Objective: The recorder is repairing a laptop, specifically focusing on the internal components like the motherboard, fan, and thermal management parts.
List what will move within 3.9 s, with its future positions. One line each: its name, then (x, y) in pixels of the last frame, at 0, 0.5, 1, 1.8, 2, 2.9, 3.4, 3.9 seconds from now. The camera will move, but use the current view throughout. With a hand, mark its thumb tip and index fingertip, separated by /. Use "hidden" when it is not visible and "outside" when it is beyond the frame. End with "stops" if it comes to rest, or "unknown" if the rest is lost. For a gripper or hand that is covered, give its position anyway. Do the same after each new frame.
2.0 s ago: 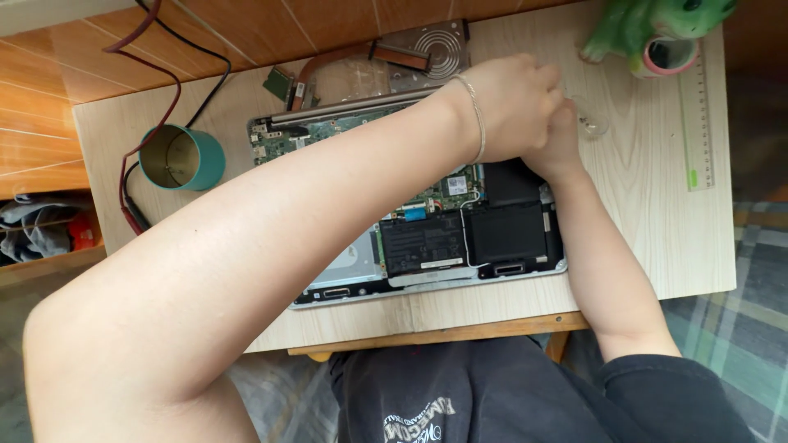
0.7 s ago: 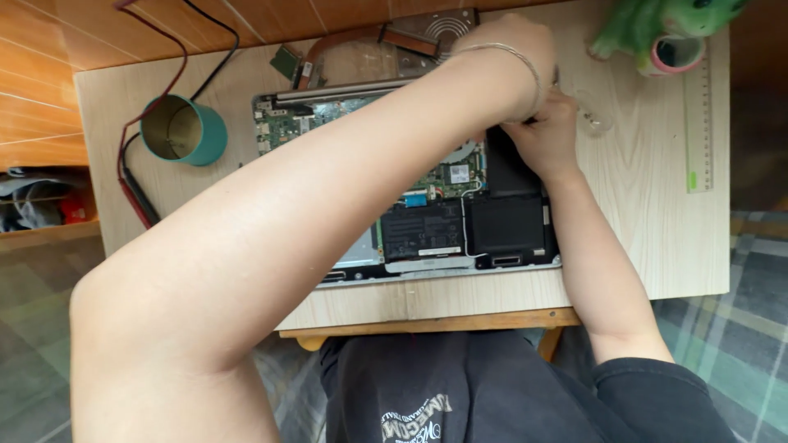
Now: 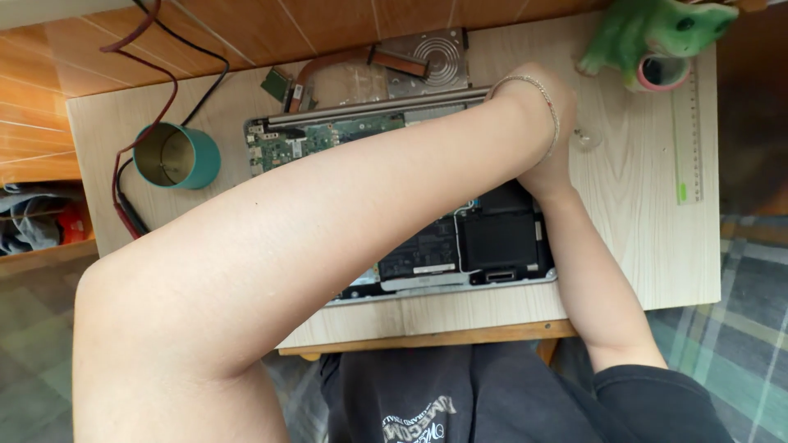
copper heat pipe with heatsink: (351, 53) (351, 53) (351, 53) (351, 53) (355, 85) (408, 39) (386, 138) (392, 122)
yellow and red screwdriver: hidden (405, 147) (319, 172) (295, 154) (285, 152) (262, 189) (324, 190) (305, 180)
left hand: (521, 131)/(524, 119) (400, 155)/(397, 138) (323, 180)/(315, 162) (300, 163)/(299, 160) (290, 159)/(289, 159) (271, 167)/(268, 166) (351, 184)/(350, 170) (340, 178)/(342, 172)
right hand: (485, 136)/(502, 100) (494, 151)/(487, 143) (495, 155)/(483, 151) (459, 124)/(454, 105) (408, 104)/(414, 69) (488, 69)/(497, 39) (457, 124)/(458, 101) (521, 97)/(513, 85)

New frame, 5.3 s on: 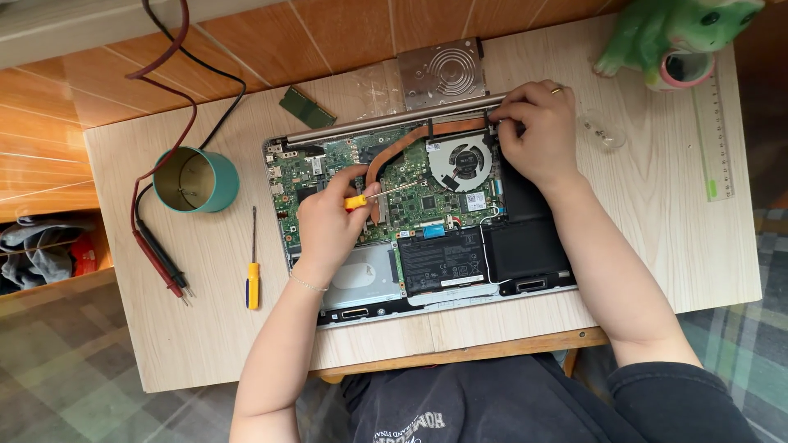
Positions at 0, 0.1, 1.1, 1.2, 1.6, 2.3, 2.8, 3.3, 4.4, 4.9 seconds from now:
copper heat pipe with heatsink: (416, 134) (417, 135) (408, 143) (408, 144) (398, 148) (396, 146) (398, 146) (397, 149) stops
left hand: (380, 191)/(365, 170) (381, 191)/(365, 170) (383, 191)/(368, 171) (384, 191)/(370, 172) (372, 208)/(366, 186) (365, 204)/(365, 186) (362, 200)/(362, 185) (360, 195)/(360, 188) (372, 210)/(357, 186) (370, 210)/(358, 186)
right hand: (508, 118)/(496, 121) (504, 120)/(496, 120) (449, 165)/(437, 142) (448, 165)/(438, 141) (445, 166)/(439, 142) (447, 168)/(442, 140) (448, 169)/(441, 141) (427, 192)/(438, 142) (398, 210)/(413, 137) (399, 210)/(415, 136)

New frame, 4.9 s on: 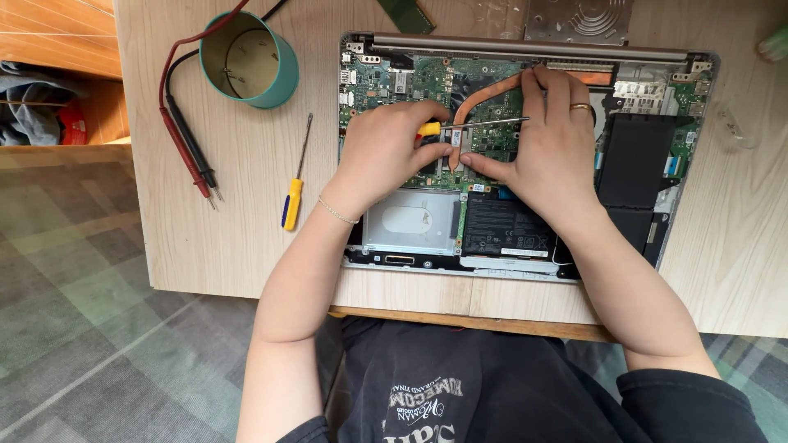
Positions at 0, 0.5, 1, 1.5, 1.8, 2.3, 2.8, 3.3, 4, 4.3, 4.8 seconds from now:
yellow and red screwdriver: (438, 128) (439, 128) (439, 128) (370, 62) (370, 62) (371, 49) (363, 47) (431, 67) (451, 207) (458, 217) (474, 222)
small clear plastic screw container: (733, 128) (733, 128) (733, 128) (733, 128) (733, 128) (720, 120) (709, 112) (563, 147) (519, 174) stops
left hand: (450, 151)/(442, 120) (450, 149)/(443, 118) (450, 150)/(442, 119) (394, 66)/(383, 39) (389, 65)/(377, 33) (390, 60)/(367, 14) (383, 64)/(361, 19) (422, 111)/(418, 91) (440, 232)/(442, 203) (454, 244)/(452, 216) (476, 253)/(479, 226)
right hand: (472, 159)/(528, 76) (472, 159)/(530, 76) (469, 159)/(529, 78) (470, 160)/(529, 80) (468, 159)/(528, 79) (692, 105)/(769, 57) (677, 126)/(728, 94) (546, 168)/(566, 128) (510, 187)/(524, 157) stops

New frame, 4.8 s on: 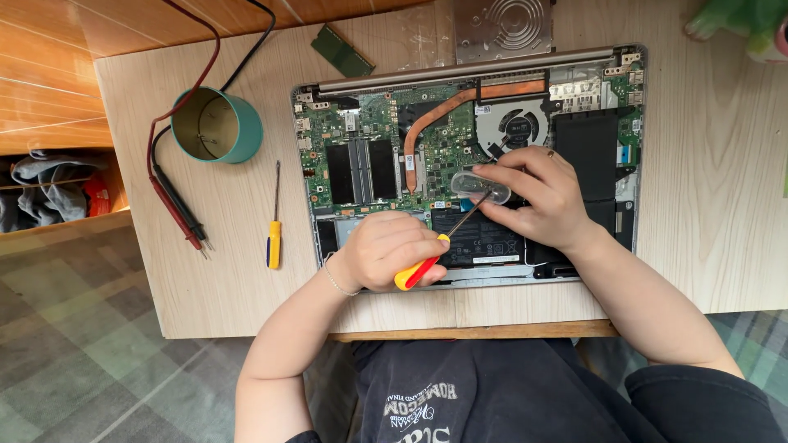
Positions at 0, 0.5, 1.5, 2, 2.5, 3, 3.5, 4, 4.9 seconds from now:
yellow and red screwdriver: (441, 241) (442, 240) (393, 202) (381, 189) (324, 156) (330, 154) (329, 153) (328, 150) (318, 151)
small clear plastic screw container: (480, 188) (480, 188) (566, 110) (535, 126) (545, 120) stops
left hand: (449, 270)/(443, 245) (450, 269)/(443, 244) (370, 215)/(379, 195) (356, 197)/(366, 180) (292, 155)/(312, 148) (303, 147)/(320, 148) (303, 142)/(320, 146) (304, 141)/(322, 145) (287, 144)/(308, 145)
right hand: (480, 198)/(481, 171) (480, 199)/(481, 171) (550, 131)/(568, 102) (525, 144)/(552, 105) (435, 174)/(427, 156) (411, 185)/(414, 156) (411, 184)/(414, 153) (410, 186)/(405, 150) (416, 181)/(406, 150)

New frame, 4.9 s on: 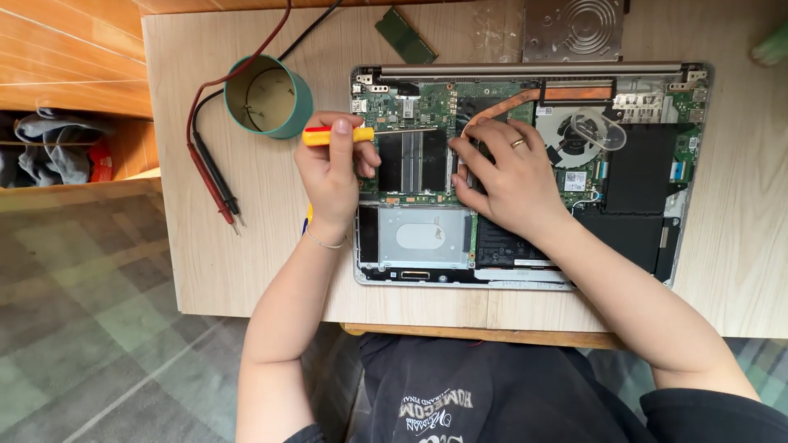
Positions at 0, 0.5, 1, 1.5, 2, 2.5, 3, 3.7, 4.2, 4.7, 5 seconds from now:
yellow and red screwdriver: (368, 134) (381, 153) (411, 151) (424, 136) hidden hidden hidden hidden hidden hidden hidden
left hand: (340, 123)/(357, 126) (372, 149)/(352, 141) (432, 145)/(405, 137) (445, 136)/(417, 123) (482, 159)/(486, 146) (485, 142)/(482, 125) (489, 151)/(492, 138) (461, 142)/(465, 126) (466, 160)/(472, 143) (462, 161)/(465, 150) (471, 129)/(458, 123)
right hand: (458, 176)/(455, 143) (457, 183)/(458, 149) (456, 180)/(461, 149) (455, 181)/(460, 150) (456, 187)/(463, 149) (454, 189)/(463, 148) (454, 196)/(462, 153) (455, 185)/(462, 155) stops

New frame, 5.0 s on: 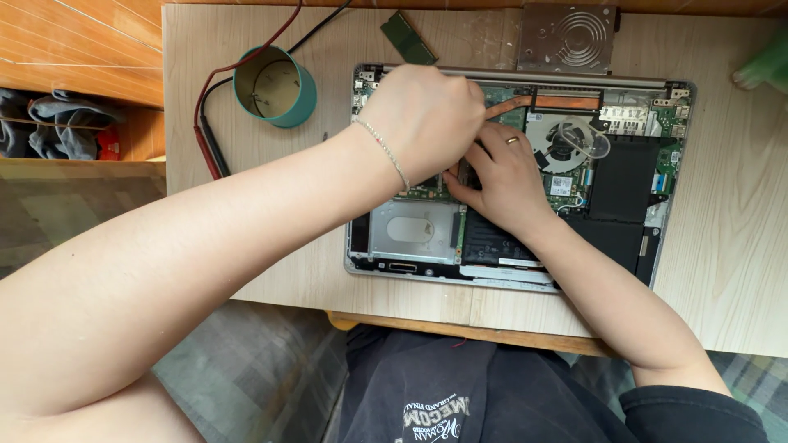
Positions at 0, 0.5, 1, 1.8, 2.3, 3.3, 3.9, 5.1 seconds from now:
left hand: (465, 121)/(453, 116) (457, 155)/(463, 141) (439, 145)/(431, 140) (440, 124)/(443, 112) (451, 176)/(438, 175) (448, 135)/(451, 117) (451, 132)/(450, 132) (390, 100)/(400, 75)
right hand: (451, 177)/(458, 147) (452, 180)/(459, 148) (452, 175)/(462, 149) (449, 177)/(455, 149) (452, 177)/(459, 140) (453, 150)/(448, 138) (459, 141)/(456, 133) (465, 148)/(441, 128)

